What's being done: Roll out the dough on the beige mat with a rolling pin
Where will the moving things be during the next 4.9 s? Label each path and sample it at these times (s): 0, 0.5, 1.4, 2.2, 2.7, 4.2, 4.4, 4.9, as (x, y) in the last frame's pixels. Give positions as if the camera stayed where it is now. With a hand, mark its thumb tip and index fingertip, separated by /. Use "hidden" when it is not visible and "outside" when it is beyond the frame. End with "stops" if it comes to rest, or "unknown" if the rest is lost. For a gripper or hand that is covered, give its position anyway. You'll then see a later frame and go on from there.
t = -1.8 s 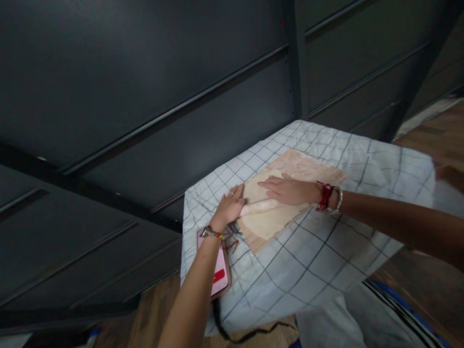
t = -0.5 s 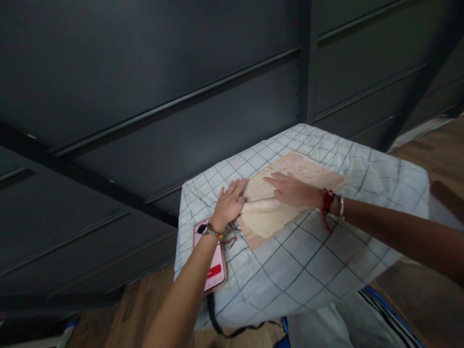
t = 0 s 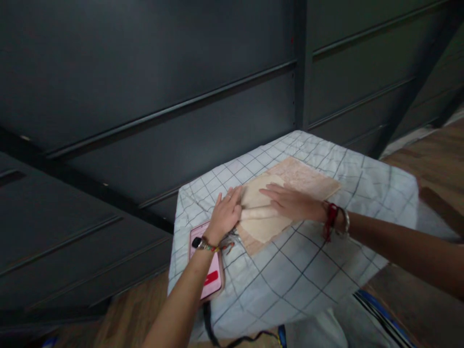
wooden rolling pin: (262, 212) (264, 215) (264, 209) (264, 211) (263, 226) (266, 218) (266, 207) (265, 210)
left hand: (238, 203)/(242, 185) (242, 203)/(247, 188) (240, 209)/(246, 194) (241, 203)/(244, 189) (235, 222)/(239, 203) (240, 206)/(242, 190) (244, 199)/(245, 184) (243, 201)/(244, 186)
right hand: (274, 201)/(262, 198) (274, 201)/(261, 196) (276, 205)/(264, 199) (276, 202)/(271, 201) (272, 241)/(261, 226) (270, 214)/(262, 205) (271, 201)/(264, 197) (272, 208)/(265, 206)

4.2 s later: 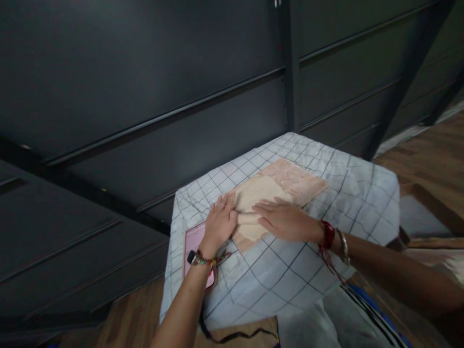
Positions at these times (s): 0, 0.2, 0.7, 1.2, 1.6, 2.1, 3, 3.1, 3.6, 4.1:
wooden rolling pin: (257, 218) (258, 209) (256, 211) (256, 220) (256, 218) (256, 223) (254, 219) (255, 215) (254, 212) (254, 217)
right hand: (259, 215)/(253, 206) (261, 202)/(255, 199) (261, 209)/(256, 208) (260, 216)/(252, 212) (262, 215)/(255, 213) (259, 221)/(254, 216) (257, 220)/(252, 215) (256, 213)/(253, 209) (256, 212)/(250, 207) (258, 215)/(251, 213)

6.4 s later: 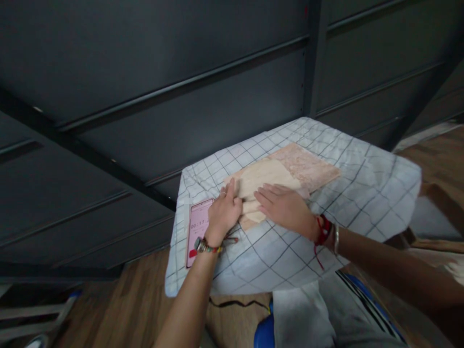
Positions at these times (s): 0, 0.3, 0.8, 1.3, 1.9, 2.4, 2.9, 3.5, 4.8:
wooden rolling pin: (259, 205) (260, 208) (260, 206) (263, 212) (263, 216) (262, 212) (262, 213) (265, 223) (255, 193)
left hand: (235, 199)/(234, 182) (235, 200)/(232, 182) (237, 202)/(236, 183) (237, 208)/(234, 190) (239, 212)/(235, 196) (238, 209)/(233, 193) (244, 217)/(238, 199) (254, 236)/(248, 212) (237, 179)/(236, 168)
right hand: (259, 209)/(255, 198) (260, 208)/(258, 200) (264, 209)/(262, 205) (268, 215)/(257, 207) (273, 214)/(259, 212) (269, 212)/(258, 205) (275, 212)/(262, 212) (277, 225)/(271, 227) (261, 184)/(262, 184)

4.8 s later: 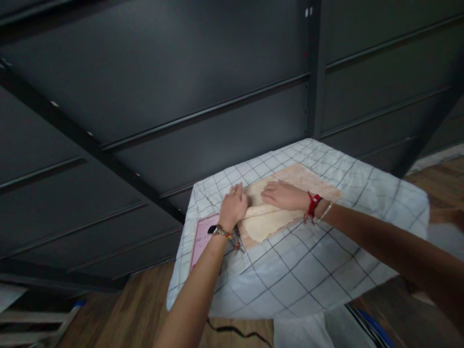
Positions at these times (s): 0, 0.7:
left hand: (243, 196)/(243, 185) (247, 212)/(234, 200)
right hand: (265, 202)/(266, 201) (263, 204)/(257, 200)

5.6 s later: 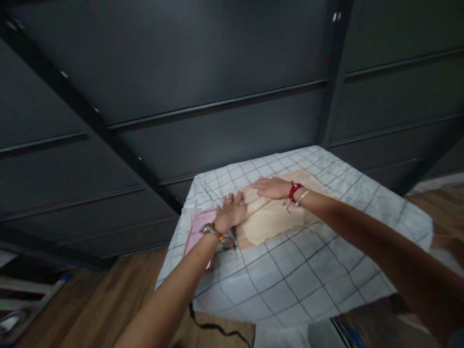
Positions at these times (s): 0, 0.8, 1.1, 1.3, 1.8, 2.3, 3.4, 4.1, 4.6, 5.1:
wooden rolling pin: (254, 206) (259, 208) (255, 208) (256, 209) (256, 209) (268, 212) (271, 217) (278, 219) (282, 211) (281, 209)
left hand: (243, 204)/(241, 194) (246, 209)/(240, 196) (247, 208)/(239, 199) (247, 208)/(239, 200) (252, 211)/(241, 205) (263, 209)/(253, 202) (275, 206)/(260, 200) (260, 193)/(257, 185) (266, 188)/(269, 174) (268, 179)/(269, 167)

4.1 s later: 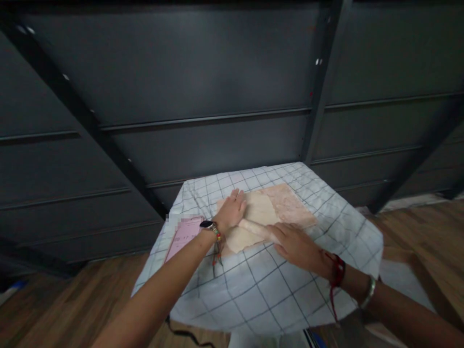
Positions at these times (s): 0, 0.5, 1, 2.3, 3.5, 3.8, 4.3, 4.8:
wooden rolling pin: (257, 229) (262, 221) (262, 220) (263, 220) (264, 213) (255, 217) (259, 217) (266, 215)
left hand: (244, 204)/(242, 195) (250, 199)/(254, 186) (253, 191)/(255, 179) (259, 197)/(266, 184) (264, 186)/(271, 173) (250, 196)/(259, 181) (254, 198)/(265, 185) (265, 190)/(274, 180)
right hand: (277, 243)/(268, 233) (267, 230)/(264, 216) (265, 232)/(264, 219) (266, 230)/(262, 215) (272, 221)/(264, 208) (261, 232)/(254, 225) (265, 226)/(259, 218) (269, 227)/(266, 213)

